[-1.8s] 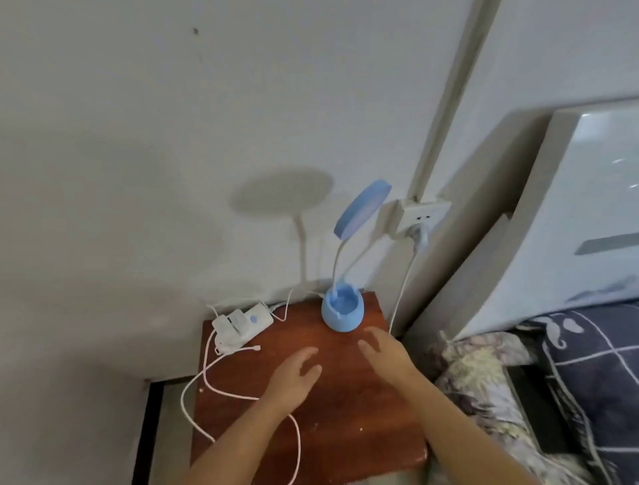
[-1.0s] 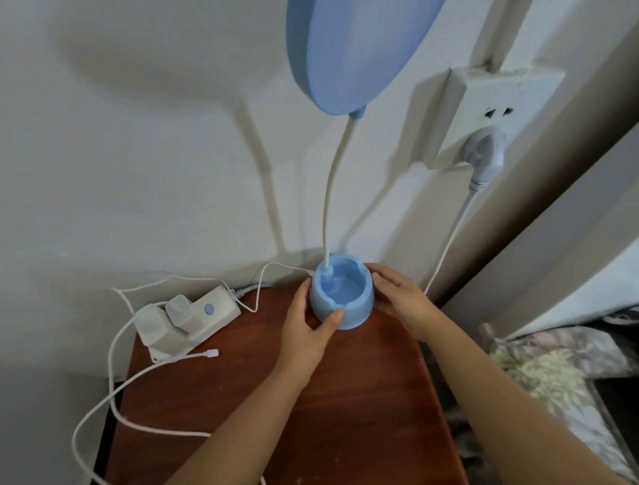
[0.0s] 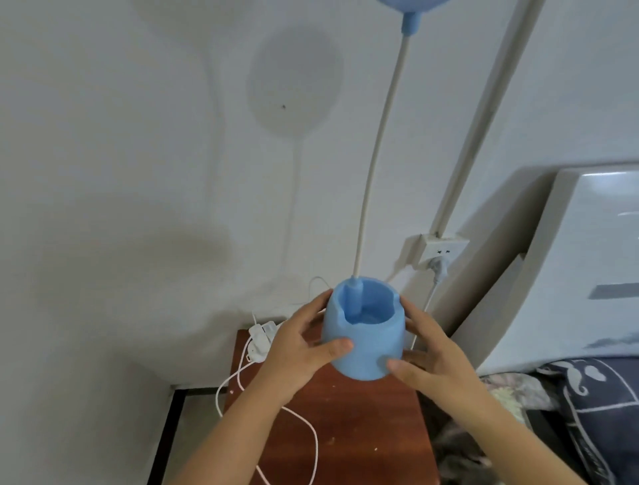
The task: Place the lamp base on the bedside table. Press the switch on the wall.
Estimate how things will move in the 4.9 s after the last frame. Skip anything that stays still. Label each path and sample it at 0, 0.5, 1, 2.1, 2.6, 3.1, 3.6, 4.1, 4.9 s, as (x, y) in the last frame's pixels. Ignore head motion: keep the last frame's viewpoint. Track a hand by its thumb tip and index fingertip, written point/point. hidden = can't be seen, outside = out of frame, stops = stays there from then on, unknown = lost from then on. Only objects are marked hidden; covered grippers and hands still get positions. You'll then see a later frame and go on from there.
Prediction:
blue gooseneck desk lamp: (363, 327) (350, 309) (357, 307) (372, 334) (368, 329) (367, 330) (366, 329) (365, 330) hidden
left hand: (360, 351)/(346, 293) (341, 331)/(329, 268) (346, 328)/(333, 268) (367, 356)/(364, 324) (368, 351)/(358, 321) (361, 348)/(351, 323) (358, 345)/(358, 320) (347, 390)/(348, 368) unknown
right hand: (383, 378)/(391, 298) (363, 356)/(382, 272) (376, 349)/(392, 271) (378, 346)/(384, 324) (376, 339)/(381, 316) (381, 334)/(382, 321) (382, 332)/(385, 321) (375, 386)/(371, 367) outside

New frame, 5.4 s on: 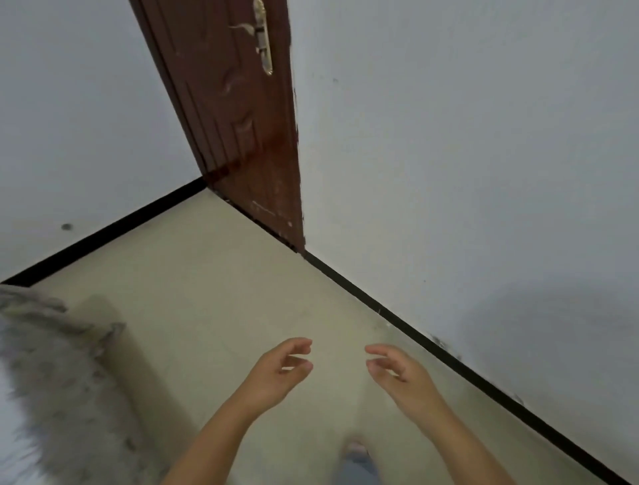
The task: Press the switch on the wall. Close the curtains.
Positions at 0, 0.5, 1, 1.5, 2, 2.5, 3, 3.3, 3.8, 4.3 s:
left hand: (310, 363)/(314, 347) (256, 197)/(259, 188) (280, 112)/(287, 106) outside outside outside (209, 130)/(205, 117) (142, 151)/(134, 139) (1, 180)/outside outside
right hand: (366, 365)/(362, 355) (300, 184)/(296, 178) (323, 107)/(320, 98) outside outside outside (226, 123)/(223, 120) (167, 134)/(159, 124) (33, 148)/(27, 149) outside

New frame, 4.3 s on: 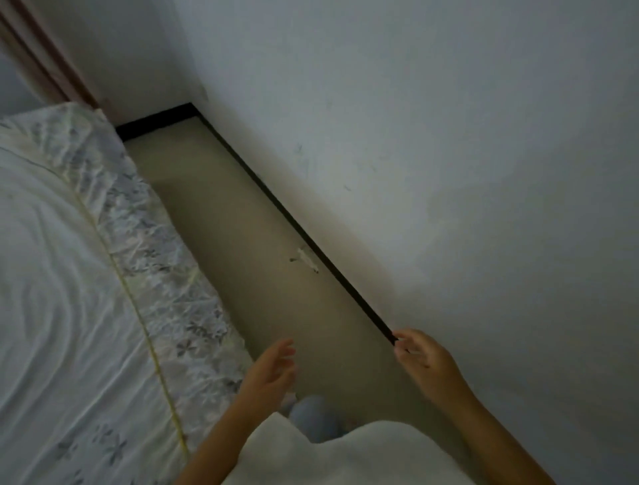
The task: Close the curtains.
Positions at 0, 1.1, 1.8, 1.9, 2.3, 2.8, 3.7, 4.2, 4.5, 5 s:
pink floral curtain panel: (45, 58) (45, 58) (45, 58) (45, 58) (45, 58) (45, 58) (45, 58) outside outside outside
left hand: (291, 367)/(292, 341) (141, 103)/(138, 99) (68, 37)/(65, 29) (54, 29)/(53, 26) (24, 15)/(17, 11) outside outside outside outside outside
right hand: (394, 346)/(388, 328) (193, 82)/(192, 82) (112, 23)/(109, 22) (99, 12)/(94, 7) outside outside outside outside outside outside

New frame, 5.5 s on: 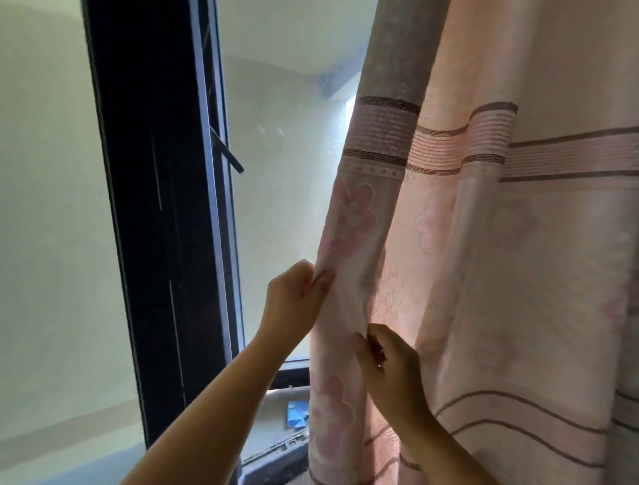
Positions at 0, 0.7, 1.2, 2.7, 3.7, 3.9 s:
pink floral curtain panel: (479, 245) (409, 258) (125, 219) hidden hidden hidden
left hand: (326, 263)/(309, 293) (52, 245)/outside unknown
right hand: (350, 338)/(349, 344) (90, 353)/(81, 391) outside unknown

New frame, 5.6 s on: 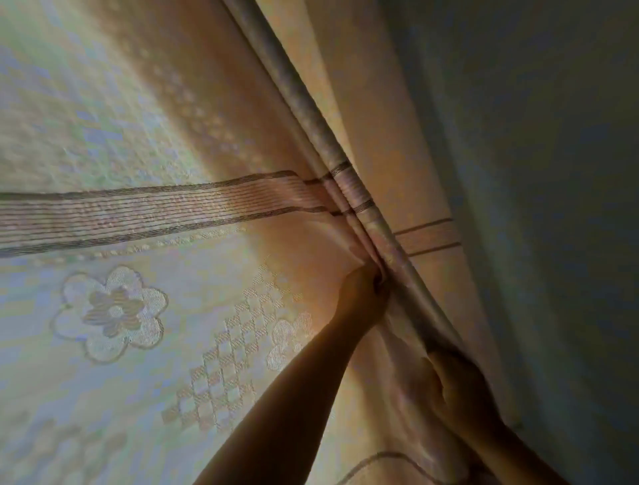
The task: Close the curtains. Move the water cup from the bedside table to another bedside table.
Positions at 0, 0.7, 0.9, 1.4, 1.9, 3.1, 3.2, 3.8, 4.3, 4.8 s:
pink floral curtain panel: (190, 250) (145, 334) (17, 438) hidden hidden hidden hidden hidden hidden hidden
left hand: (385, 280)/(384, 277) (324, 335)/(322, 331) (227, 416)/(232, 404) unknown
right hand: (424, 348)/(416, 350) (366, 416)/(367, 404) (272, 470)/outside unknown

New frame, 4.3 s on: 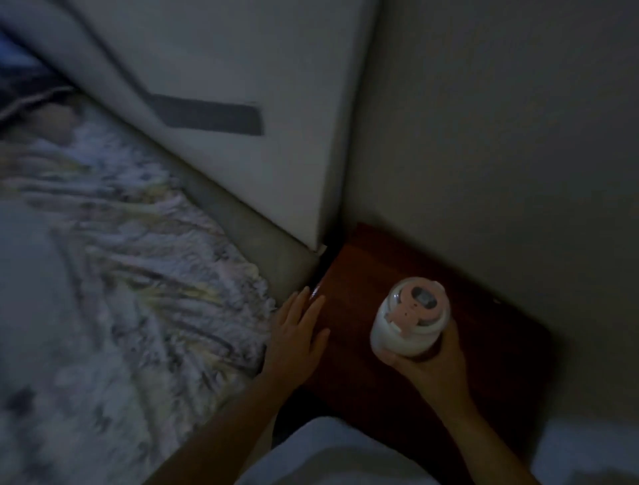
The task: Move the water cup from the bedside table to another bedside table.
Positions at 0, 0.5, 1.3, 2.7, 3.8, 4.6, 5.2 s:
white water bottle with pink lid: (409, 320) outside hidden hidden hidden hidden hidden
left hand: (330, 329)/(321, 298) outside outside unknown
right hand: (380, 355)/(423, 300) outside unknown

